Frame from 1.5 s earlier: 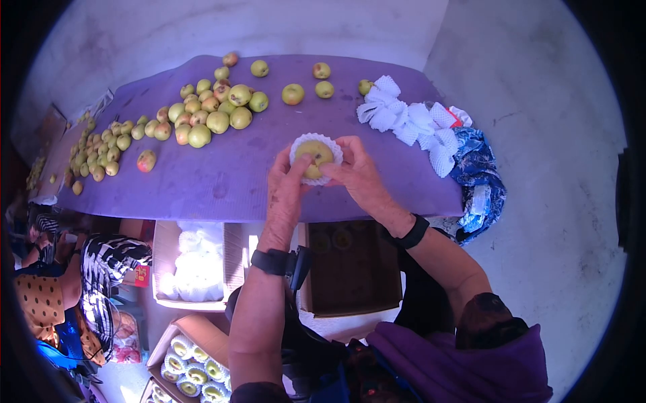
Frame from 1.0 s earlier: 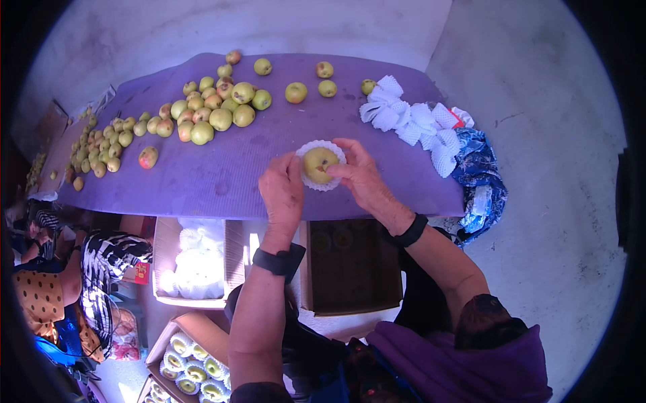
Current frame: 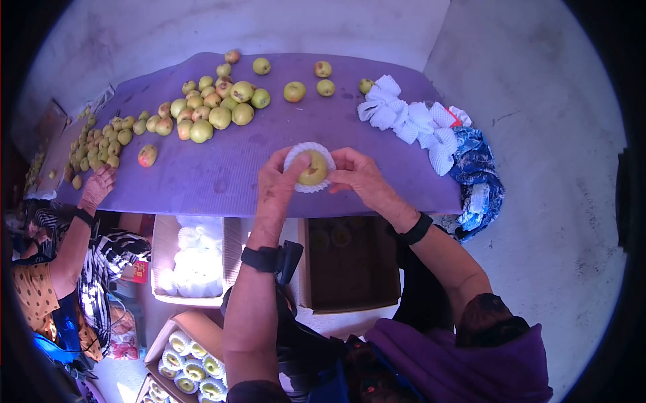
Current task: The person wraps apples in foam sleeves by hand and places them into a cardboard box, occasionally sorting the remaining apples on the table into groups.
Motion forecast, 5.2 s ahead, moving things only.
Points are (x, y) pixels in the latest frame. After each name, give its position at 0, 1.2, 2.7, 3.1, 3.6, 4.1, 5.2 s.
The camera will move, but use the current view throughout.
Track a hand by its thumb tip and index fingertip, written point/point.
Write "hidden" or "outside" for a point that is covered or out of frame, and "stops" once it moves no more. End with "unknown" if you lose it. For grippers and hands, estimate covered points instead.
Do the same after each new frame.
apple in white foam sleeve: (310, 167) (324, 178) (361, 246) hidden hidden hidden hidden
left hand: (305, 156)/(299, 152) (324, 169)/(318, 162) (307, 182)/(293, 169) (324, 201)/(307, 188) (330, 211)/(316, 196) (317, 213)/(315, 196) (340, 189)/(334, 189)
right hand: (329, 172)/(325, 159) (320, 193)/(323, 168) (355, 245)/(358, 246) (353, 241)/(356, 243) (353, 237)/(355, 239) (351, 240)/(353, 240) (348, 247)/(351, 254)

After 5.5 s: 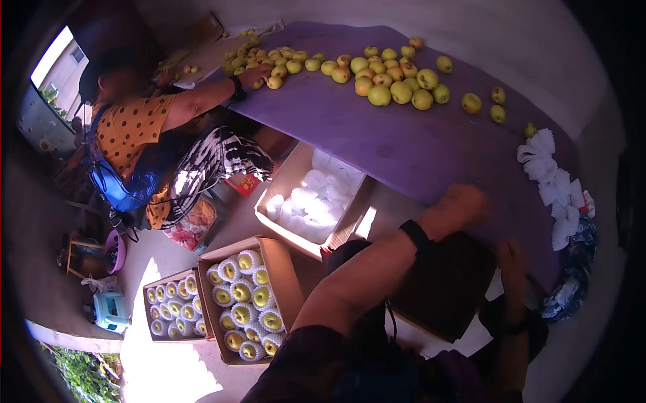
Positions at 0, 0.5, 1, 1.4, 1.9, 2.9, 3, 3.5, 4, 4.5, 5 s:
left hand: (485, 215)/(480, 210) (479, 215)/(473, 212) (482, 213)/(479, 215) (479, 206)/(480, 203) (474, 230)/(482, 215) (469, 226)/(473, 214) (468, 222)/(471, 213) (482, 215)/(482, 204) (472, 224)/(479, 213) (468, 228)/(476, 215) (469, 230)/(476, 214)
right hand: (499, 244)/(498, 251) (524, 226)/(532, 203) (516, 230)/(522, 210) (513, 231)/(520, 208) (511, 235)/(520, 212) (512, 232)/(520, 210) (514, 233)/(519, 211) (520, 227)/(520, 215) (516, 232)/(521, 212) (510, 232)/(521, 212) (510, 232)/(521, 212)

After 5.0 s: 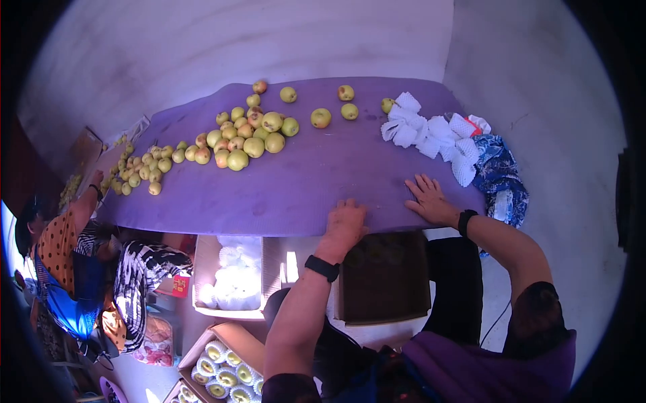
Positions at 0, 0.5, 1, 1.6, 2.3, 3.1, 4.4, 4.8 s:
left hand: (365, 229)/(363, 212) (363, 230)/(362, 212) (362, 230)/(360, 211) (361, 230)/(359, 211) (363, 228)/(357, 213) (364, 229)/(358, 213) (362, 217)/(358, 203) (362, 216)/(358, 203)
right hand: (408, 204)/(410, 181) (408, 204)/(409, 181) (407, 204)/(408, 181) (404, 202)/(407, 180) (392, 197)/(393, 174) (360, 162)/(361, 145) stops

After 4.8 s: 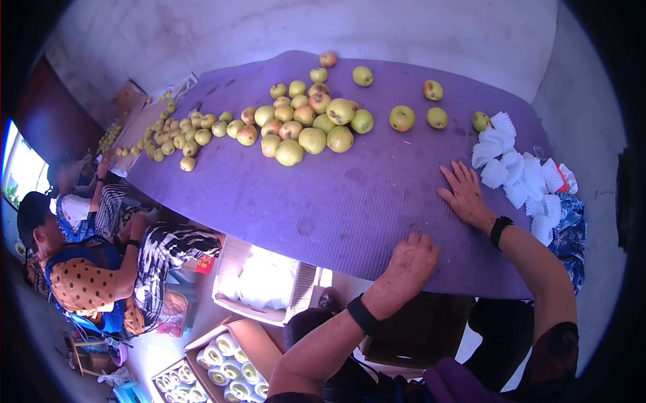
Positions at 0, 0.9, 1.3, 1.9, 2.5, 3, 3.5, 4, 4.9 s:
left hand: (427, 269)/(429, 253) (426, 261)/(426, 247) (426, 263)/(425, 248) (427, 261)/(426, 248) stops

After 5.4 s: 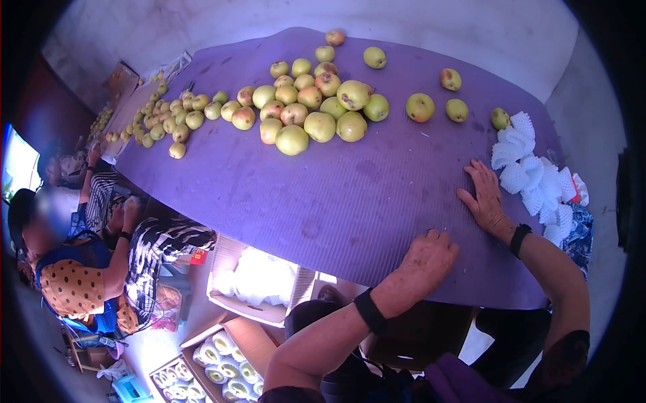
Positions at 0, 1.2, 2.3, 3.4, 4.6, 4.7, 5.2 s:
large green apple: (292, 140) (292, 140) (287, 146) (307, 168) (337, 193) (347, 198) (381, 202)
yellow-green apple with dark spot: (320, 126) (320, 126) (320, 126) (336, 152) (380, 164) (391, 166) (445, 176)
yellow-green apple: (351, 126) (351, 126) (351, 126) (351, 126) (383, 126) (392, 124) (429, 108)
blemished yellow apple: (353, 95) (353, 95) (353, 95) (353, 95) (353, 95) (353, 95) (410, 119)
red-blushed yellow apple: (294, 115) (294, 115) (296, 116) (319, 126) (383, 136) (403, 134) (459, 156)
yellow apple with red patch: (271, 131) (271, 131) (270, 136) (289, 152) (321, 166) (334, 168) (393, 181)
green apple: (333, 108) (333, 108) (333, 108) (333, 108) (333, 108) (333, 108) (367, 125)
red and yellow apple: (420, 108) (420, 108) (420, 108) (420, 108) (420, 108) (420, 108) (451, 129)
left hand: (444, 263)/(444, 254) (438, 211)/(423, 169) (284, 105)/(267, 101) (322, 129)/(310, 122) (371, 142)/(358, 139) (389, 142)/(376, 142) (453, 169)/(439, 143)

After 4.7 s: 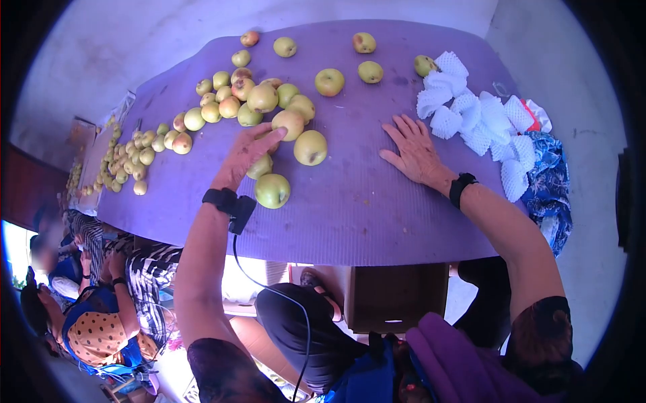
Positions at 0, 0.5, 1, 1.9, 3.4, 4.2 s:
large green apple: (272, 190) (292, 189) (284, 174) stops
yellow-green apple with dark spot: (310, 148) (365, 142) (374, 133) stops
yellow-green apple: (300, 109) (331, 82) stops
blemished yellow apple: (262, 98) (310, 100) stops
red-blushed yellow apple: (288, 124) (332, 130) (340, 128) stops
yellow apple with red patch: (259, 165) (312, 162) (319, 161) stops
green apple: (249, 114) (269, 122) (267, 121) (288, 130) (310, 158) (310, 158)
yellow-green apple: hidden (252, 113) (250, 113) (275, 107) (312, 129) (312, 129)
red and yellow apple: (329, 82) (362, 94) stops
left hand: (286, 132)/(283, 132) (347, 139)/(338, 115) (257, 100)/(240, 91) (295, 108)/(275, 101) (292, 86)/(273, 70) (297, 103)/(287, 94)

